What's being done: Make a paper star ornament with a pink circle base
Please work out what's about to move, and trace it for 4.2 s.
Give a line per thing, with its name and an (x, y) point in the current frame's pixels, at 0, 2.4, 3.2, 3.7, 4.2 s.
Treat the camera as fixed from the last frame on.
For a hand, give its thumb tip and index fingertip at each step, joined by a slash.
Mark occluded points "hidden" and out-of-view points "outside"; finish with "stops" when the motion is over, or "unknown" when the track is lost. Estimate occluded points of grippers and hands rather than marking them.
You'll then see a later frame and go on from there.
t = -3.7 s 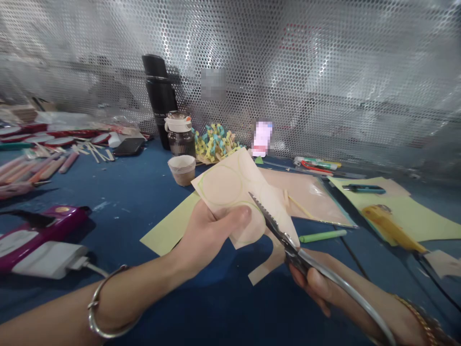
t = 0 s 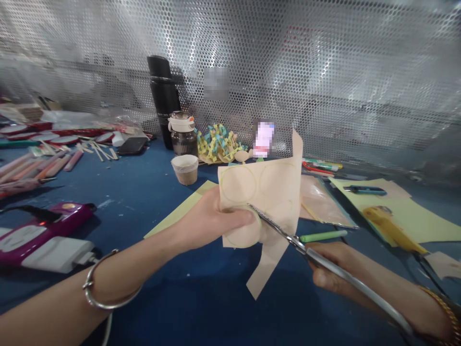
left hand: (257, 215)/(264, 192) (247, 198)/(245, 212) (243, 197)/(247, 208) (241, 195)/(240, 211) (239, 193)/(240, 211)

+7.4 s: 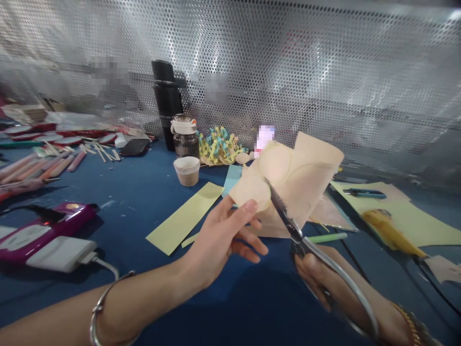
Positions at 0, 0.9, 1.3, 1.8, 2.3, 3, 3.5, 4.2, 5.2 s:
large metal serrated scissors: (299, 239) (369, 214) (349, 207) (322, 233) (298, 255) (290, 258) (291, 256) (290, 256) (295, 257)
pink paper sheet with traced circles: (294, 183) (252, 153) (296, 220) (264, 197) (250, 189) (255, 193) (256, 194) (255, 196) (258, 197)
pink paper circle: (252, 193) (236, 179) (257, 232) (242, 219) (231, 212) (243, 222) (245, 224) stops
left hand: (254, 198)/(252, 211) (247, 180)/(236, 162) (271, 224)/(272, 226) (251, 210)/(253, 206) (238, 199)/(238, 198) (247, 209)/(253, 209) (246, 211)/(246, 205) (247, 214)/(249, 211) (247, 215)/(242, 222)
right hand: (298, 259)/(312, 288) (353, 239)/(340, 256) (307, 227)/(318, 229) unknown

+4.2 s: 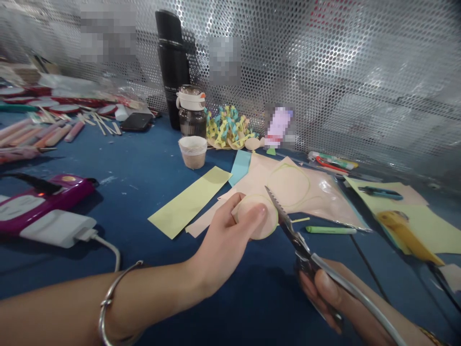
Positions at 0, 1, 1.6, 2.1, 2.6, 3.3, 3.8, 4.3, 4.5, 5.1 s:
large metal serrated scissors: (303, 253) (311, 255) (314, 253) (313, 252) (310, 251) (313, 252) (314, 252) (311, 251) (311, 251) (318, 250)
left hand: (262, 204)/(262, 201) (260, 205)/(252, 211) (265, 205)/(268, 204) (267, 197)/(272, 205) (267, 202)/(269, 209) (269, 204)/(271, 209) (266, 203)/(273, 214) (267, 207)/(273, 214) (268, 208)/(271, 218) (272, 204)/(276, 211)
right hand: (311, 273)/(312, 304) (315, 280)/(317, 300) (317, 280)/(330, 299) (317, 276)/(334, 299) (315, 271)/(322, 298) (319, 272)/(325, 297) (320, 273)/(330, 298) (323, 274)/(323, 298) (323, 273)/(329, 302) (322, 275)/(329, 287)

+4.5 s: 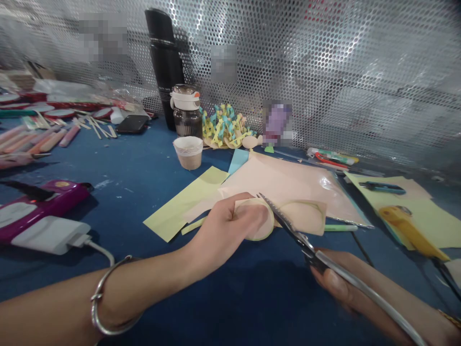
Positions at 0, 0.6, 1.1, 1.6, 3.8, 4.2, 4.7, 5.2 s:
large metal serrated scissors: (309, 252) (316, 251) (313, 251) (311, 252) hidden (311, 235) (310, 238) (308, 241)
pink paper sheet with traced circles: (274, 189) (274, 189) (275, 190) (275, 190) (273, 192) (270, 193) (270, 194) (275, 227)
pink paper circle: (255, 218) (254, 213) (254, 213) (256, 215) (251, 209) (256, 215) (258, 218) (252, 207)
left hand: (264, 209)/(267, 218) (267, 204)/(272, 211) (268, 206)/(275, 212) (270, 207)/(274, 213) (266, 201)/(257, 208) (269, 210)/(260, 216) (266, 201)/(262, 211) (263, 196)/(255, 201)
right hand: (321, 275)/(328, 304) (320, 277)/(328, 288) (322, 272)/(324, 292) (322, 275)/(310, 295) unknown

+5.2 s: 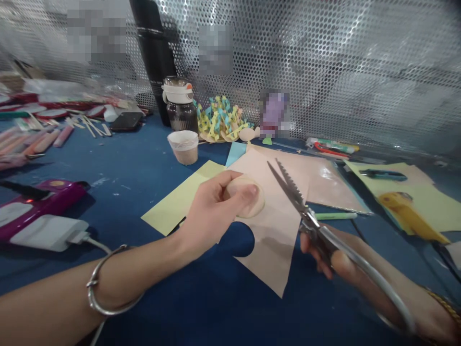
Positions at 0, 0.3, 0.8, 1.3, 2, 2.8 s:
large metal serrated scissors: (304, 229) (302, 231) (303, 232) (299, 237) stops
pink paper circle: (246, 197) (250, 207) (250, 205) stops
left hand: (257, 186)/(250, 191) (261, 194)/(257, 203) (262, 196)/(257, 202) (258, 191)/(255, 200) (256, 191)/(255, 200) (256, 189)/(252, 201)

